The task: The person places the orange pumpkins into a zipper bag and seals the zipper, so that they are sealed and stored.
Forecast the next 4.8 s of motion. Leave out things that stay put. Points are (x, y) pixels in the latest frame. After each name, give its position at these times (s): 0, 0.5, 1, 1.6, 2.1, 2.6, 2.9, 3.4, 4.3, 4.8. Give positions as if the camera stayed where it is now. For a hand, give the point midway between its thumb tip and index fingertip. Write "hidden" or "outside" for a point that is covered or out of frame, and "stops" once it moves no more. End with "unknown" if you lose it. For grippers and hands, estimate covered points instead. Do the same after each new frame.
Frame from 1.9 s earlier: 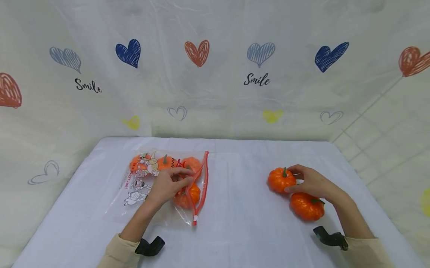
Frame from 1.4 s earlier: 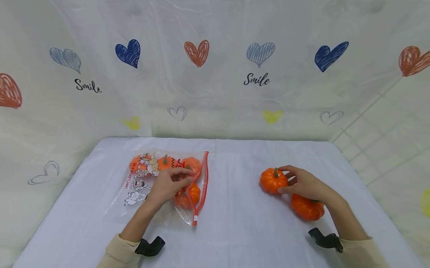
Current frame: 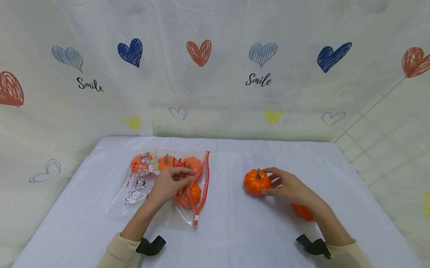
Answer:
small orange pumpkin: (257, 182) (249, 181) (240, 184) (228, 189) (223, 190) (217, 192) (214, 193) (212, 193) (205, 193) (202, 193)
right hand: (267, 183) (260, 182) (250, 186) (239, 190) (234, 191) (227, 192) (224, 193) (222, 192) (217, 193) (213, 193)

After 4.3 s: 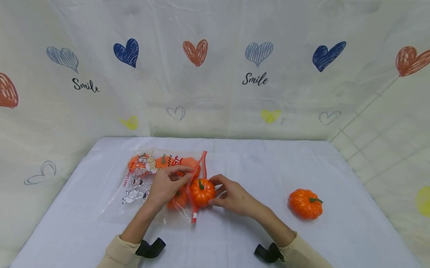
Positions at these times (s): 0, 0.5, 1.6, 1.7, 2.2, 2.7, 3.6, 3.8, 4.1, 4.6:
small orange pumpkin: (202, 192) (199, 193) (191, 195) (190, 195) stops
right hand: (214, 193) (210, 192) (204, 197) (204, 197) (202, 198) (218, 188) (268, 175) (276, 175) (288, 178) (304, 185)

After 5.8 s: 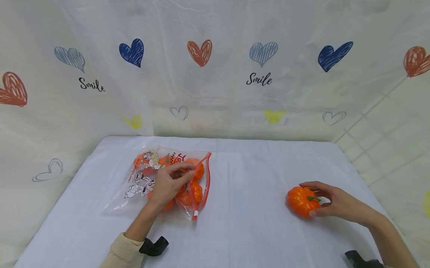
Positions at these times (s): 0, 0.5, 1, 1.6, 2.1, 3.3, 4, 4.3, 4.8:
small orange pumpkin: (303, 202) (291, 200) (275, 196) (259, 190) (247, 190) (222, 193) (212, 194) (205, 195) (199, 196)
right hand: (311, 199) (299, 198) (282, 195) (268, 190) (256, 190) (231, 194) (221, 194) (215, 195) (208, 197)

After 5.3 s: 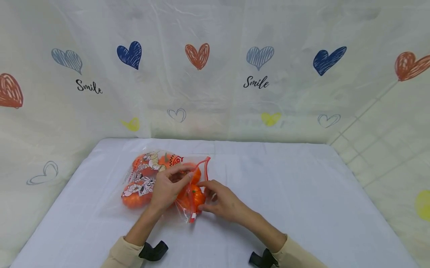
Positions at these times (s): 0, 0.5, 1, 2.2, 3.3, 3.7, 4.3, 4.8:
clear printed zipper bag with red seal: (160, 182) (159, 182) (159, 183) (163, 180) (167, 176) stops
small orange pumpkin: (192, 199) (186, 199) (183, 200) (188, 189) (194, 181) stops
left hand: (199, 171) (199, 171) (201, 174) (206, 186) (214, 195) (211, 191) stops
right hand: (202, 198) (199, 200) (206, 203) (210, 203) (213, 188) (211, 188) stops

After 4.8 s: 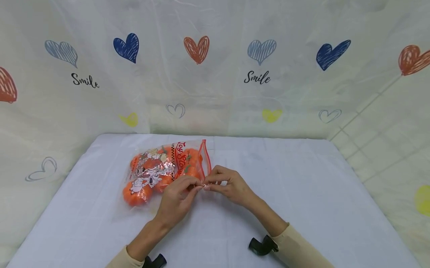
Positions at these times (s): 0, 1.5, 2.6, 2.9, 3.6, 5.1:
clear printed zipper bag with red seal: (163, 173) (163, 172) (164, 172) (165, 172) (169, 174) (172, 177)
right hand: (210, 189) (208, 184) (211, 175) (212, 173) (218, 162) (223, 147)

